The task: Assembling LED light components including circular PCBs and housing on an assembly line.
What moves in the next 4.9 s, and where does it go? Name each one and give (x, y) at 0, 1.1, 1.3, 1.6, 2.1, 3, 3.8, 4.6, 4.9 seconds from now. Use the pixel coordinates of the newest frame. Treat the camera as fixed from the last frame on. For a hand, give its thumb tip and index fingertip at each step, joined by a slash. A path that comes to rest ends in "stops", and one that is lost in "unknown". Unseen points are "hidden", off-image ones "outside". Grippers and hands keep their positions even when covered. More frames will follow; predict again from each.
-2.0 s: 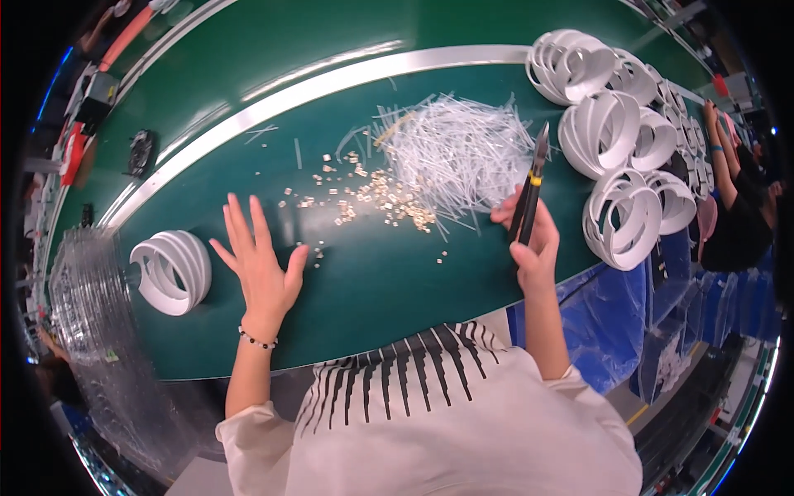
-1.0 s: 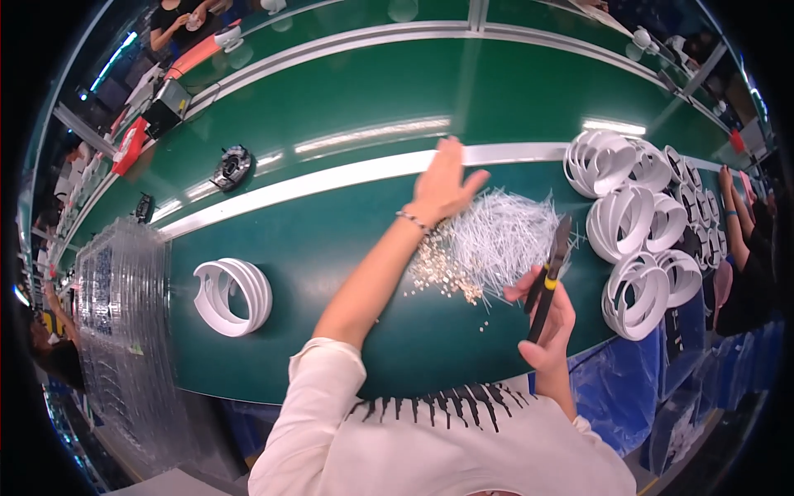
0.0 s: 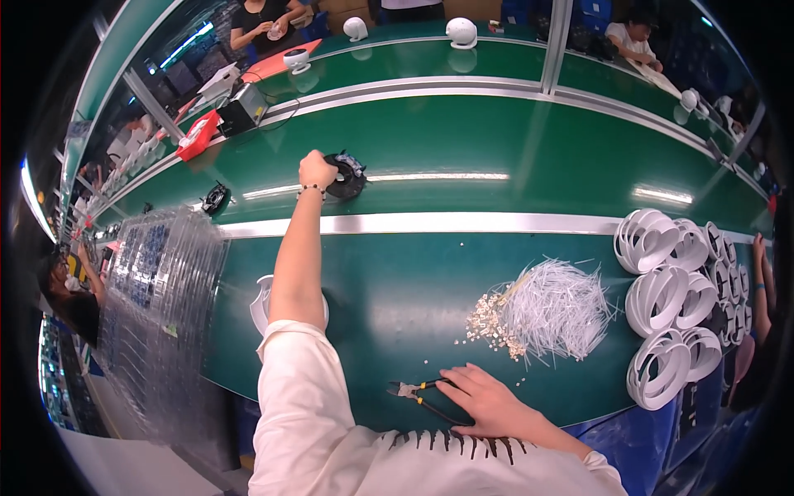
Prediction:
black disc with circuit board: (345, 176) (239, 333) (252, 330) (252, 322) (280, 312) (406, 302) (501, 345) (450, 353) (450, 360)
white plastic housing ring: (263, 308) (283, 313) (288, 311) (289, 318) (405, 338) (432, 382) (509, 340) (451, 360) (449, 368)
left hand: (331, 167)/(322, 157) (228, 336)/(222, 315) (239, 327)/(232, 307) (237, 318)/(229, 297) (249, 288)/(252, 267) (343, 265)/(368, 259) (428, 297)/(478, 293) (386, 290)/(463, 293) (392, 291)/(462, 304)
right hand: (456, 425)/(441, 383) (312, 337)/(308, 330) (317, 331)/(321, 331) (321, 339)/(322, 334) (423, 370)/(424, 363) (414, 413)/(395, 351) (456, 362)/(521, 277) (432, 387)/(464, 298) (447, 394)/(453, 310)

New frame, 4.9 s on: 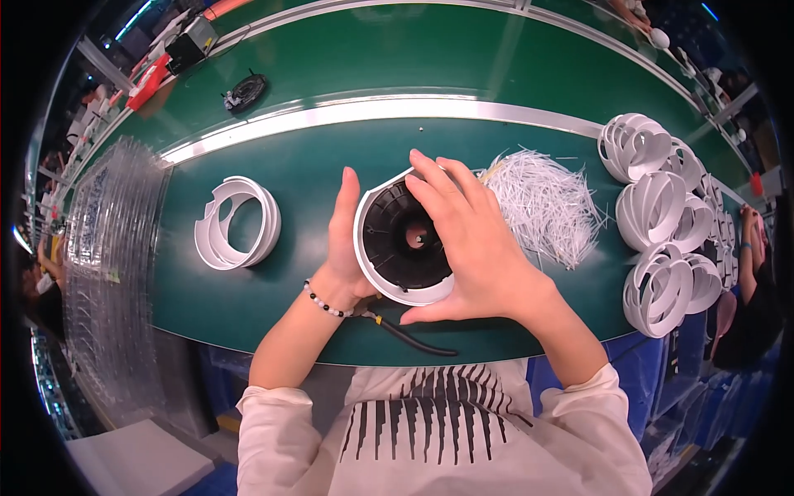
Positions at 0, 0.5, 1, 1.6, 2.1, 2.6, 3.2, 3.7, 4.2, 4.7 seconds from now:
black disc with circuit board: (409, 236) (426, 228) (459, 76) (646, 97) stops
black disc with circuit board: (244, 93) (244, 93) (244, 93) (244, 93) (244, 93) (244, 93) (244, 93) (424, 46) (401, 154) (516, 164)
white plastic housing ring: (407, 237) (426, 230) (464, 77) (646, 97) stops
white plastic housing ring: (234, 224) (234, 224) (234, 224) (234, 224) (211, 231) (496, 200) (536, 177) (545, 174) (509, 177) (530, 169)
left hand: (335, 169)/(425, 180) (382, 204)/(431, 186) (424, 56)/(445, 65) (227, 175)/(205, 156) (188, 226)/(189, 207) (461, 176)/(476, 152) (329, 58)/(310, 56) (422, 71)/(413, 57) (480, 177)/(466, 105) (461, 221)/(489, 169)
right hand: (413, 307)/(413, 177) (407, 290)/(457, 172) (435, 251)/(484, 172) (453, 296)/(455, 254) (455, 303)/(451, 271) (449, 247)/(532, 145) (482, 225)/(557, 140) (548, 196)/(554, 139) (493, 212)/(543, 126) (485, 209)/(544, 143)

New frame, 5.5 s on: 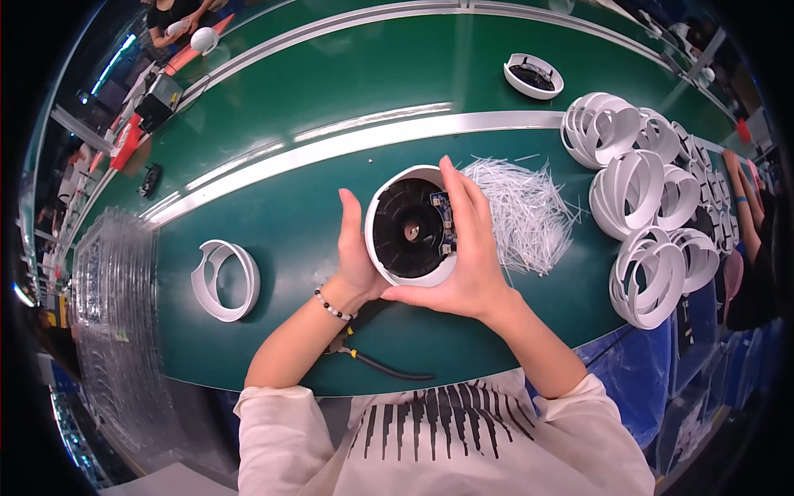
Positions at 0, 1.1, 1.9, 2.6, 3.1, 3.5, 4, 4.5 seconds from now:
black disc with circuit board: (412, 229) (422, 218) (407, 165) (354, 88) stops
white plastic housing ring: (414, 227) (425, 223) (407, 165) (354, 88) stops
white plastic housing ring: (223, 280) (223, 280) (223, 280) (223, 280) (233, 277) (247, 242) (397, 237) (406, 243)
left hand: (330, 184)/(427, 180) (399, 242)/(386, 153) (357, 147)/(389, 157) (331, 141)/(308, 118) (209, 276)/(207, 270) (211, 241)/(211, 220) (366, 230)/(363, 220) (239, 108)/(220, 106)
right hand: (392, 289)/(451, 165) (409, 268)/(465, 171) (418, 256)/(458, 188) (425, 298)/(415, 267) (433, 322)/(420, 300) (378, 349)/(371, 270) (373, 288)/(427, 162) (384, 301)/(436, 175)

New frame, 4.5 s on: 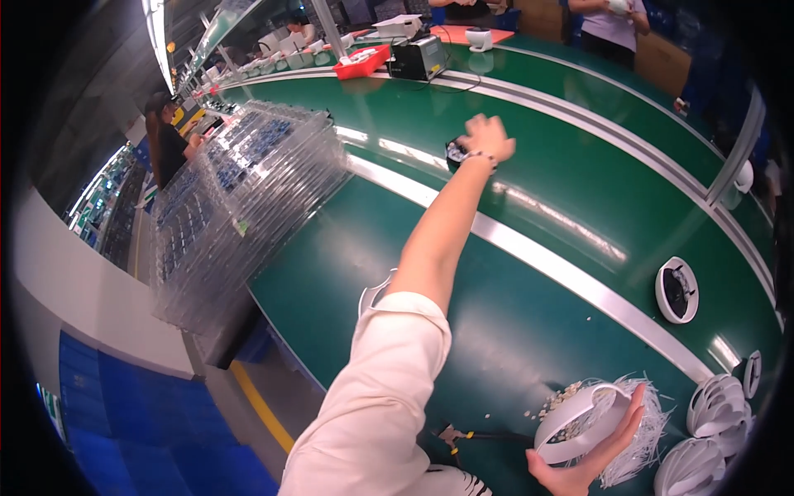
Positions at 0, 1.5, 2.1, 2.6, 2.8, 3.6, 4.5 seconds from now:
black disc with circuit board: (462, 154) (594, 435) (588, 439) (580, 436) (577, 435) (617, 330) (692, 295)
white plastic housing ring: (583, 424) (587, 417) (569, 416) (564, 417) (563, 415) (615, 322) (692, 295)
left hand: (511, 144)/(493, 124) (571, 346)/(604, 378) (561, 343)/(595, 376) (545, 348)/(585, 373) (536, 345)/(584, 368) (596, 273)/(614, 279) (415, 249)/(418, 219)
right hand: (529, 446)/(646, 406) (533, 447)/(658, 396) (517, 442)/(635, 396) (509, 438)/(596, 410) (505, 437)/(599, 399) (533, 408)/(634, 397) (465, 463)/(488, 433)

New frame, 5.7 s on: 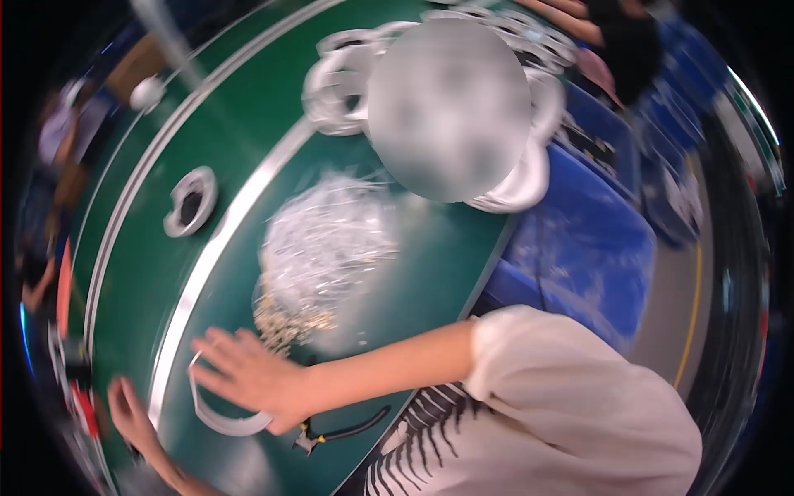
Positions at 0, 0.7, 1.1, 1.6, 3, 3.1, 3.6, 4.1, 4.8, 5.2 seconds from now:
black disc with circuit board: hidden (136, 396) (134, 379) (181, 361) (224, 418) (229, 408) (221, 405) (223, 366) (242, 297) (177, 234)
white plastic housing ring: (232, 394) (230, 387) (232, 382) (220, 327) (236, 401) (241, 393) (233, 394) (230, 356) (245, 293) (178, 234)
left hand: (124, 382)/(122, 376) (132, 415)/(134, 421) (132, 381)/(131, 386) (220, 340)/(204, 326) (196, 398)/(218, 344) (197, 395)/(221, 343) (217, 408)/(230, 344) (199, 353)/(219, 317) (209, 291)/(233, 267) (161, 251)/(172, 234)
right hand: (276, 423)/(197, 364) (298, 415)/(221, 334) (290, 410)/(226, 330) (250, 371)/(251, 247) (293, 417)/(199, 349) (303, 407)/(207, 342) (282, 425)/(233, 314) (281, 372)/(238, 357) (290, 319)/(263, 317) (286, 328)/(247, 308)

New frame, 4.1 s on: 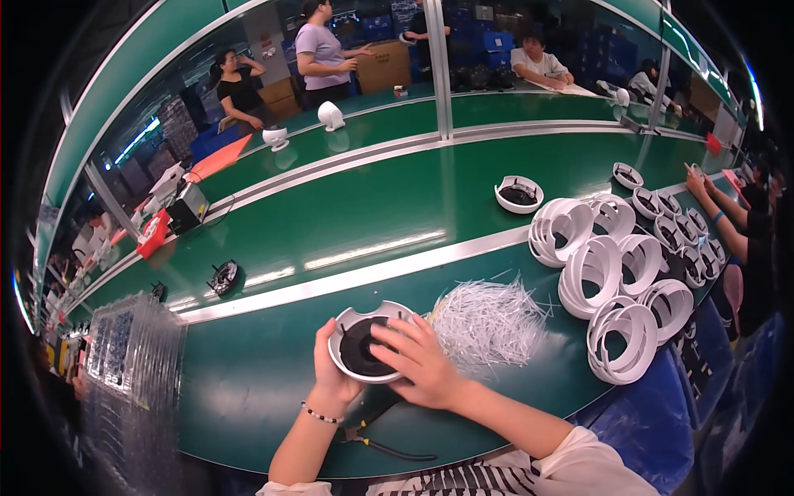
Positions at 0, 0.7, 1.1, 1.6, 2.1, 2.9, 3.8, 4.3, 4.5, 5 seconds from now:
black disc with circuit board: (371, 346) (409, 318) (367, 231) (441, 199) stops
black disc with circuit board: (225, 278) (225, 278) (225, 278) (225, 278) (269, 262) (314, 336) (304, 337) (356, 341) (367, 339) (380, 338)
white plastic housing ring: (373, 343) (410, 316) (367, 231) (441, 199) stops
white plastic housing ring: (623, 341) (623, 341) (623, 341) (623, 341) (623, 341) (576, 367) (385, 418) (385, 327) (392, 325) (391, 336)
left hand: (329, 319)/(366, 312) (373, 290)/(401, 290) (340, 228)/(355, 224) (286, 224)/(279, 220) (249, 254)/(243, 250) (307, 339)/(302, 325) (320, 338)/(306, 316) (350, 328)/(366, 318) (349, 320)/(386, 309) (346, 303)/(390, 298)
right hand: (383, 381)/(373, 348) (422, 354)/(411, 338) (415, 357)/(409, 325) (419, 357)/(417, 328) (432, 350)/(435, 329) (609, 326)/(609, 312) (402, 456)/(363, 392) (371, 370)/(415, 287) (375, 366)/(426, 284) (374, 383)/(419, 291)

